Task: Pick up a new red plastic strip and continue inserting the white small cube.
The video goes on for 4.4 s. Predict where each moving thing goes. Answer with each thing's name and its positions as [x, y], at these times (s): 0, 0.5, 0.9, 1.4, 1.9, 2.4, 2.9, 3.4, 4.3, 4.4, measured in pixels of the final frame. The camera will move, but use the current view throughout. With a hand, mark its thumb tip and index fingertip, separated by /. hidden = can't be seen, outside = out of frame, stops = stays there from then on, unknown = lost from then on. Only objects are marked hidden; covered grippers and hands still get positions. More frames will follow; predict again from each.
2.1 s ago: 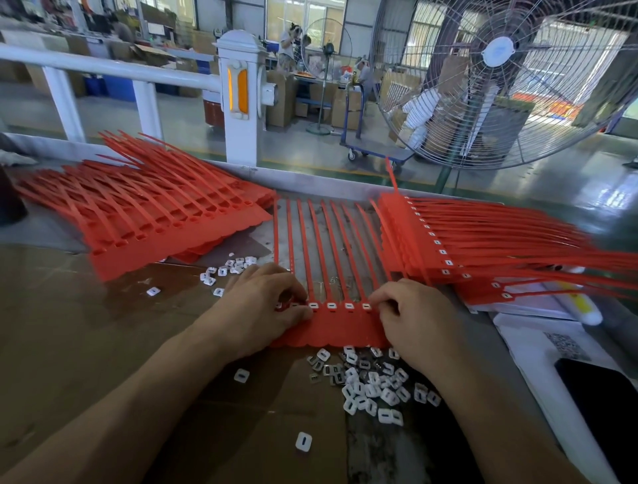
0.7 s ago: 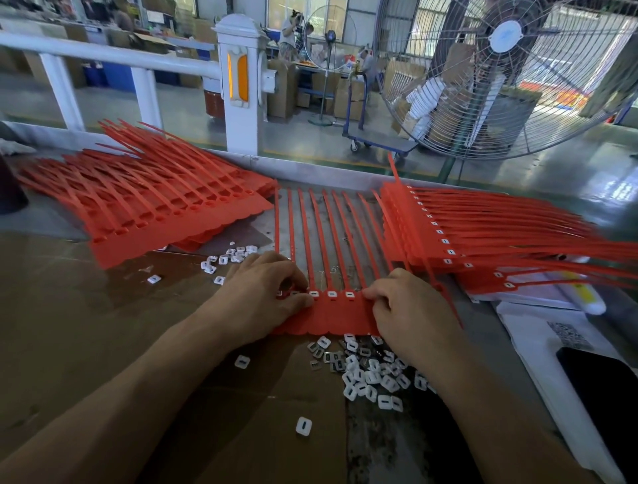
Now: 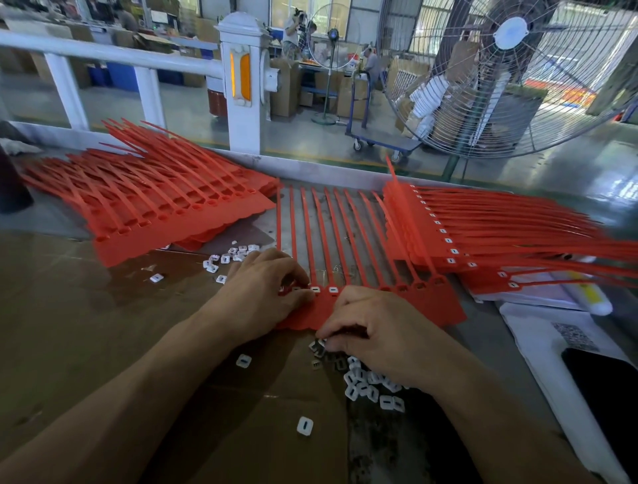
small white slotted cube: [323, 341] [320, 345] [319, 346] [333, 313] [349, 286] [375, 273] [342, 281] hidden hidden hidden
left hand: [315, 289]/[311, 278] [314, 290]/[310, 279] [315, 289]/[312, 279] [314, 288]/[310, 277] [315, 289]/[311, 278] [316, 289]/[312, 278] [343, 284]/[336, 285] [264, 254]/[256, 259] [302, 274]/[301, 274] [303, 276]/[302, 277]
right hand: [323, 342]/[313, 334] [319, 342]/[311, 336] [318, 344]/[312, 338] [336, 306]/[334, 311] [356, 281]/[352, 285] [381, 265]/[375, 270] [349, 273]/[343, 277] [357, 330]/[360, 329] [351, 351]/[355, 346] [351, 346]/[350, 345]

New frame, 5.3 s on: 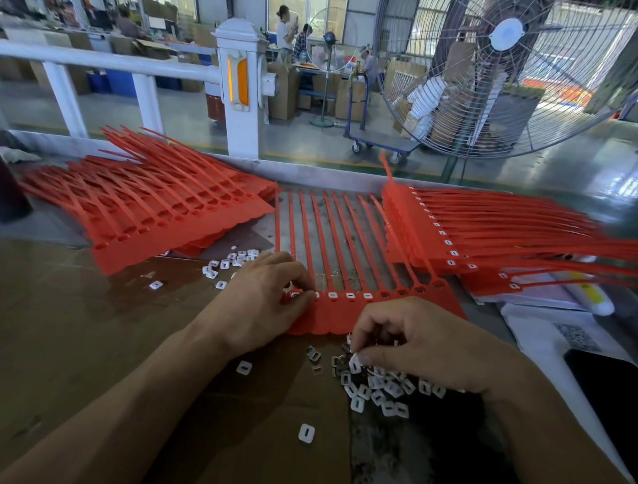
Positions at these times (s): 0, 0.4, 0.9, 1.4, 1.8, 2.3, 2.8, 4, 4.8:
red plastic strip of seal ties: [353, 289] [353, 289] [353, 289] [353, 289] [353, 289] [353, 289] [353, 289] [348, 287] [327, 291]
small white slotted cube: [356, 362] [384, 294] [390, 291] [385, 294] [387, 295] [385, 295] [385, 296] [381, 294] [359, 300]
small white slotted cube: hidden hidden hidden hidden hidden hidden hidden [380, 342] [373, 304]
left hand: [316, 292]/[313, 289] [318, 301]/[317, 293] [320, 307]/[320, 288] [320, 306]/[321, 289] [320, 307]/[321, 289] [321, 305]/[322, 286] [321, 306]/[323, 286] [315, 298]/[314, 285] [307, 287]/[298, 284]
right hand: [356, 357]/[355, 350] [383, 292]/[377, 288] [391, 286]/[386, 283] [386, 285]/[379, 282] [404, 286]/[384, 285] [401, 292]/[383, 288] [401, 291]/[380, 295] [377, 348]/[375, 339] [375, 305]/[369, 303]

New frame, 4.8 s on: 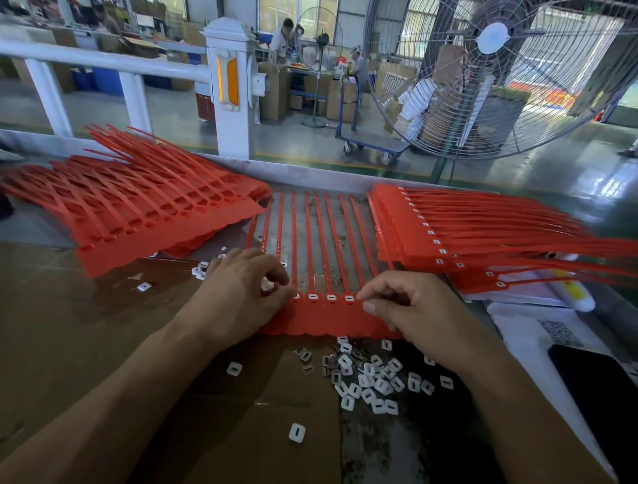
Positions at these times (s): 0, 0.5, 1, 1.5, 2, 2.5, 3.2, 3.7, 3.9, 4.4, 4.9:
small white slotted cube: [363, 302] [381, 282] [371, 294] [370, 297] stops
left hand: [297, 286]/[288, 284] [326, 331]/[326, 292] [324, 335]/[325, 293] [325, 333]/[326, 292] [325, 332]/[326, 291] stops
right hand: [365, 303]/[358, 301] [386, 283]/[381, 284] [374, 279]/[373, 294] [371, 285]/[376, 297] [372, 283]/[375, 299] [379, 286]/[374, 288] [378, 296]/[372, 298] [361, 296]/[377, 310] [381, 304]/[365, 300] [375, 347]/[382, 335] [376, 353]/[384, 335]

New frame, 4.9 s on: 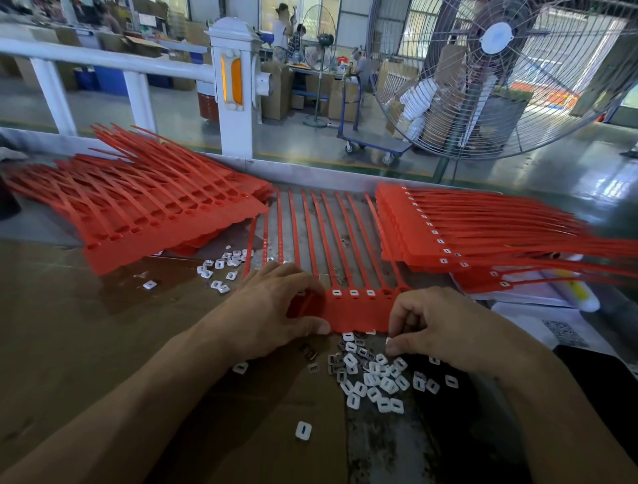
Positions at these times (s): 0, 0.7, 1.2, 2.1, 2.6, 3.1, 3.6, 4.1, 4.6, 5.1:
small white slotted cube: [389, 342] [387, 296] [396, 284] [385, 293] stops
small white slotted cube: hidden hidden hidden hidden hidden hidden hidden [350, 363] [370, 297] [407, 292]
right hand: [380, 352]/[388, 334] [388, 302]/[388, 295] [399, 283]/[395, 282] [387, 284]/[384, 291] [395, 291]/[381, 287] [398, 291]/[378, 290] [389, 295]/[375, 283] [348, 372]/[342, 354] [368, 291]/[370, 294] [409, 279]/[409, 294]

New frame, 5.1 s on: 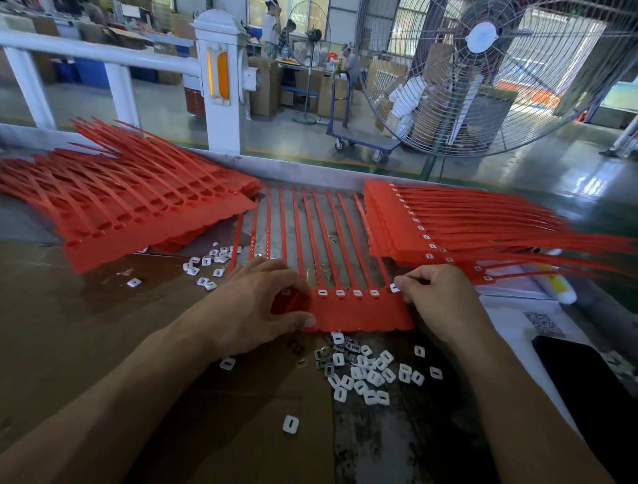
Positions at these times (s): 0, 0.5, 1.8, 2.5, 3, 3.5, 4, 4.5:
small white slotted cube: [374, 292] [374, 292] [374, 292] [374, 292] [374, 292] [374, 292] [374, 292] [378, 275]
left hand: [315, 320]/[313, 289] [314, 322]/[313, 291] [316, 326]/[313, 292] [315, 325]/[313, 290] [316, 324]/[313, 290] [316, 323]/[313, 289] [260, 263]/[237, 267] [258, 268]/[226, 269]
right hand: [396, 274]/[396, 289] [389, 279]/[393, 290] [393, 281]/[396, 293] [391, 282]/[397, 294] [396, 276]/[394, 293] [390, 282]/[393, 292] [387, 277]/[396, 291] [391, 257]/[391, 265]

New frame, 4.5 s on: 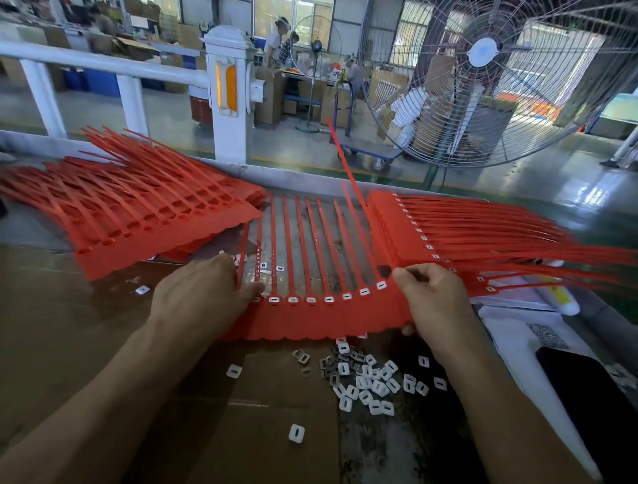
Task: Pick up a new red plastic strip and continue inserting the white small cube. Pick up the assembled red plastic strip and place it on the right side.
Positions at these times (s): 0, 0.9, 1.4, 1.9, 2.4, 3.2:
red plastic strip of seal ties: [316, 294] [370, 272] [395, 236] [467, 219] [496, 215] [424, 227]
small white slotted cube: [347, 296] [402, 267] [423, 244] [472, 239] [500, 234] [426, 242]
small white slotted cube: [364, 291] [421, 263] [441, 247] [486, 251] [512, 248] [437, 251]
small white slotted cube: [382, 285] [440, 259] [460, 249] [500, 263] [525, 263] [450, 259]
small white slotted cube: hidden [460, 253] [479, 249] [518, 270] [539, 276] [464, 266]
left hand: [264, 277]/[232, 278] [296, 268]/[322, 240] [305, 262]/[306, 220] [320, 278]/[333, 262] [325, 287]/[336, 278] [323, 291]/[332, 283]
right hand: [395, 268]/[395, 276] [443, 255]/[437, 254] [468, 249]/[453, 251] [497, 270]/[498, 262] [508, 273]/[527, 266] [470, 266]/[456, 280]

